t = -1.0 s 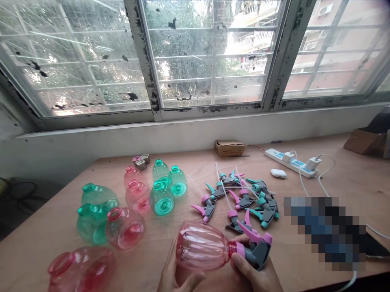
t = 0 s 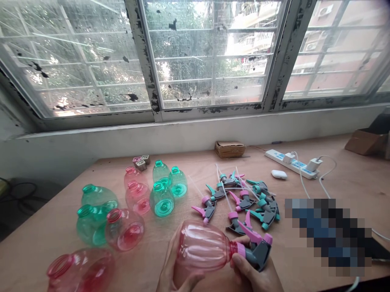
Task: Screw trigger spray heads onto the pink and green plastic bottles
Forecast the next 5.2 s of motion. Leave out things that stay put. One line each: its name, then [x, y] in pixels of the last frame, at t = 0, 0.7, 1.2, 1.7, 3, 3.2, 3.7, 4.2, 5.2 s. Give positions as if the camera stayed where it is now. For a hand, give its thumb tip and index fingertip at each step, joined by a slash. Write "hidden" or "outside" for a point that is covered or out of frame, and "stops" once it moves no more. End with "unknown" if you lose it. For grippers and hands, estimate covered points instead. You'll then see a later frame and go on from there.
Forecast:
pink plastic bottle: [204, 247] [203, 243] [203, 245] [202, 245] [203, 239] [204, 239] [204, 240] [203, 239] [203, 244]
left hand: [197, 266]/[182, 233] [196, 262]/[182, 230] [193, 260]/[183, 237] [192, 260]/[181, 232] [190, 256]/[181, 231] [196, 263]/[182, 232] [192, 261]/[179, 233] [197, 260]/[180, 233] [198, 270]/[180, 233]
right hand: [233, 254]/[232, 248] [232, 255]/[233, 248] [232, 259]/[233, 248] [230, 260]/[232, 249] [231, 255]/[233, 241] [231, 255]/[233, 240] [231, 255]/[233, 240] [230, 256]/[232, 239] [229, 260]/[232, 245]

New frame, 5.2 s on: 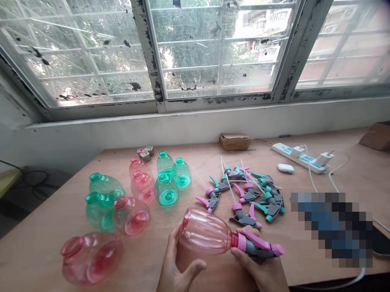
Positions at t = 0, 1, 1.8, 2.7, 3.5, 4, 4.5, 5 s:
left hand: [201, 256]/[184, 222] [200, 248]/[184, 222] [198, 246]/[184, 222] [199, 246]/[183, 221] [194, 245]/[183, 226] [198, 247]/[184, 222] [200, 252]/[184, 223] [199, 246]/[185, 221]

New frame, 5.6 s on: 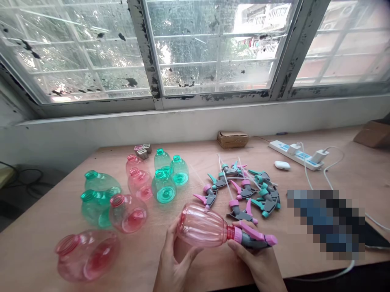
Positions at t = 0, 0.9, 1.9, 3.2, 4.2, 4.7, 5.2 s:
pink plastic bottle: [203, 225] [201, 225] [203, 228] [203, 224] [203, 229] [205, 232] [205, 235]
left hand: [199, 242]/[183, 218] [196, 243]/[181, 218] [198, 249]/[181, 220] [193, 242]/[181, 217] [195, 245]/[181, 221] [194, 247]/[185, 227] [187, 246]/[184, 225]
right hand: [229, 238]/[231, 228] [228, 240]/[231, 228] [228, 241]/[230, 227] [229, 240]/[231, 230] [228, 242]/[229, 230] [232, 235]/[233, 237] [233, 237]/[236, 247]

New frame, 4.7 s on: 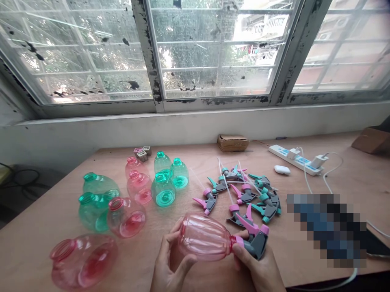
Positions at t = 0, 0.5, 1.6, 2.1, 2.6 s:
pink plastic bottle: [205, 238] [205, 241] [194, 242] [196, 246] [277, 226]
pink and grey trigger spray head: [254, 242] [257, 247] [243, 269] [248, 266] [302, 183]
left hand: [194, 253]/[185, 232] [187, 253]/[184, 230] [170, 248]/[174, 221] [188, 249]/[177, 221] [201, 269]/[189, 225]
right hand: [233, 241]/[234, 243] [234, 243]/[237, 254] [221, 265]/[223, 244] [224, 267]/[222, 259] [282, 192]/[294, 202]

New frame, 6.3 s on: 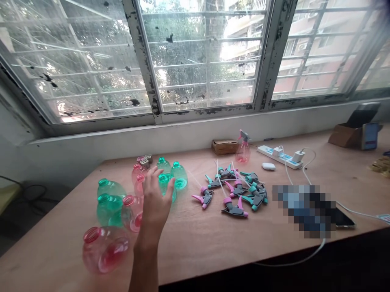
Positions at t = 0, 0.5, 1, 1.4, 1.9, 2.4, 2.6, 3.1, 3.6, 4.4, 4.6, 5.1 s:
green plastic bottle: [167, 187] [168, 200] [176, 211] [169, 217] [175, 218] [181, 220] [182, 220] [195, 223] [198, 224] [201, 219] [200, 225] [204, 224]
teal and grey trigger spray head: [215, 183] [215, 183] [215, 183] [212, 177] [254, 199] [257, 213] [255, 213] [232, 217] [238, 222] [245, 220] stops
left hand: [171, 178]/[164, 169] [178, 193]/[166, 184] [187, 213]/[166, 204] [182, 217]/[159, 209] unknown

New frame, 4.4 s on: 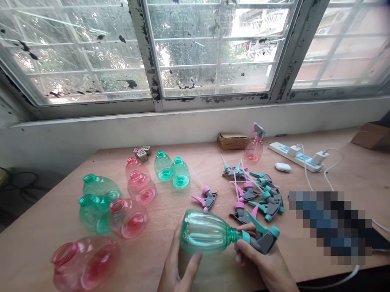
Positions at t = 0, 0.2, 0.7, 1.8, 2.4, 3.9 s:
green plastic bottle: [206, 232] [205, 240] [209, 238] [206, 238] [208, 237] [211, 240]
left hand: [197, 249]/[184, 220] [202, 259]/[176, 219] [209, 261]/[187, 220] [205, 258]/[185, 219] [204, 255]/[187, 220] [209, 261]/[190, 221]
right hand: [239, 239]/[239, 231] [237, 246]/[236, 237] [239, 245]/[236, 239] [235, 246]/[235, 237] [238, 245]/[238, 236] [241, 241]/[241, 235]

